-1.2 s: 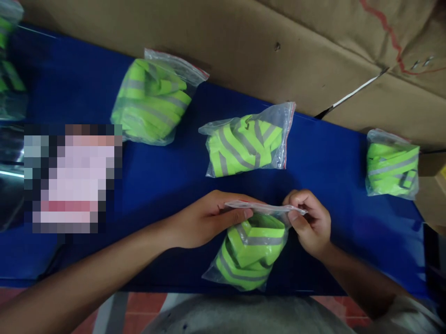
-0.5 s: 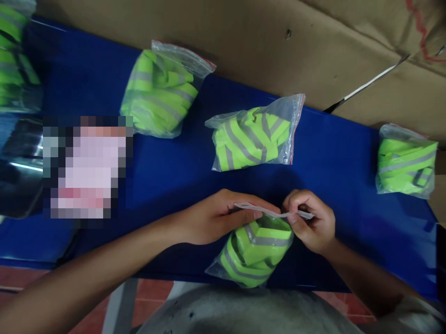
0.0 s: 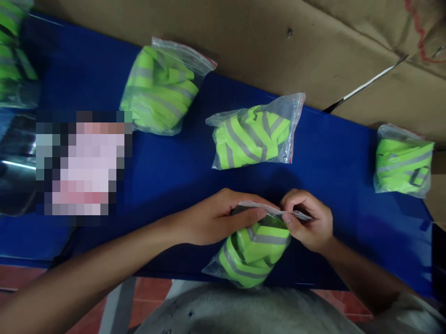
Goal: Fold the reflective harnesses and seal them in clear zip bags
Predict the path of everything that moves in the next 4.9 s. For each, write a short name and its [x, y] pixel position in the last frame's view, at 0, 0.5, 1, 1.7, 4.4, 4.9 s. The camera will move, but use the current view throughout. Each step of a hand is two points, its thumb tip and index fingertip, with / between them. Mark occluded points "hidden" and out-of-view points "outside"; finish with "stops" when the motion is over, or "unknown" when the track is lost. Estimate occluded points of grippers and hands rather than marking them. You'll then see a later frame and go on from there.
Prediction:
clear zip bag with neon reflective harness: [252, 247] [252, 247] [252, 248] [254, 243] [251, 217] [250, 217]
left hand: [268, 214]/[284, 213] [273, 217]/[273, 209] [273, 212]/[272, 211] [263, 198]/[276, 202] [239, 170]/[249, 156] [239, 172]/[251, 156]
right hand: [280, 213]/[288, 215] [277, 213]/[284, 214] [272, 213]/[277, 212] [277, 208]/[277, 207] unknown

